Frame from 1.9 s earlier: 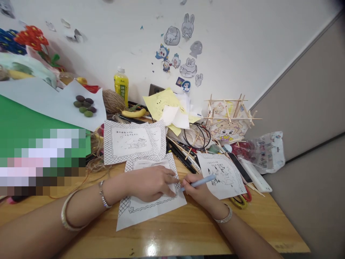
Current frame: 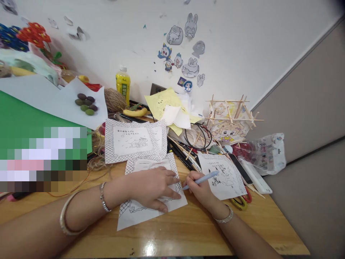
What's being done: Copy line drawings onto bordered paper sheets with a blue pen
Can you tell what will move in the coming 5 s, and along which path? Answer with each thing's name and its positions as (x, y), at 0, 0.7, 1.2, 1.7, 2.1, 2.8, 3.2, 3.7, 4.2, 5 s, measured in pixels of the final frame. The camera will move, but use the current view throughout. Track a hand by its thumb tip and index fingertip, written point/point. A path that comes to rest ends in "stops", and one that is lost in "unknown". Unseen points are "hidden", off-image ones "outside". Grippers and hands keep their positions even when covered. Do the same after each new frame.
light blue pen: (201, 180) (200, 185) (200, 187) (200, 183) stops
right hand: (186, 178)/(191, 188) (181, 183)/(186, 195) (182, 185)/(188, 195) (184, 180)/(189, 192) stops

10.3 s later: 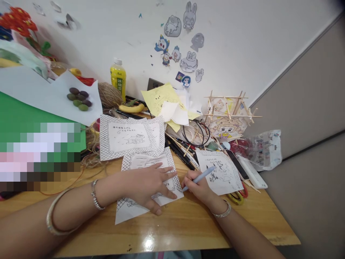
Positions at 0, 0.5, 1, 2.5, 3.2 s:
light blue pen: (199, 178) (207, 168) (206, 163) (214, 162) (210, 164)
bordered paper sheet with sailboat drawing: (149, 183) (152, 190) (142, 185) (178, 176) (178, 163)
left hand: (160, 216)/(178, 198) (167, 188)/(179, 179) (155, 163)/(161, 154) (152, 128)/(167, 138) (166, 148)/(162, 149)
right hand: (182, 178)/(186, 190) (193, 162)/(196, 172) (194, 155)/(195, 164) (200, 156)/(195, 149) (200, 153)/(198, 148)

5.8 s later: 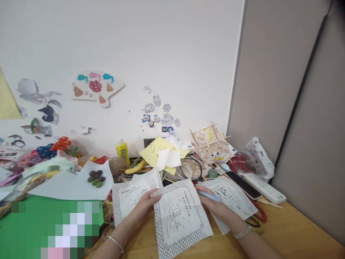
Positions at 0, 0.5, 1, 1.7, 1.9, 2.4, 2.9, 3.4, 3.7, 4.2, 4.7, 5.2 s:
light blue pen: (208, 196) (208, 200) (214, 201) (199, 208) (200, 210) stops
bordered paper sheet with sailboat drawing: (181, 216) (178, 212) (170, 208) (171, 213) (171, 213) (167, 214) stops
left hand: (164, 196)/(165, 195) (163, 191)/(163, 189) (158, 196)/(154, 180) (177, 233)/(177, 226) (180, 233)/(175, 223) (181, 231)/(174, 220) stops
right hand: (197, 193)/(193, 191) (195, 198)/(192, 190) (201, 187)/(194, 188) (185, 212)/(188, 215) (185, 213)/(193, 218) (187, 217)/(195, 225) (186, 220)/(194, 229) (187, 219)/(195, 229) (187, 220)/(193, 230) (188, 217)/(195, 227) (189, 217)/(195, 226) (190, 219)/(195, 226)

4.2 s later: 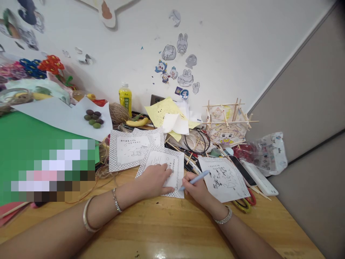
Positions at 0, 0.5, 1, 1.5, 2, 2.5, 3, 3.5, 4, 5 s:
right hand: (182, 180)/(187, 190) (182, 180)/(187, 189) (183, 182)/(186, 189) (184, 178)/(188, 186) (183, 178)/(187, 186) (183, 179)/(188, 186) (184, 179)/(190, 185) (182, 176)/(189, 183) stops

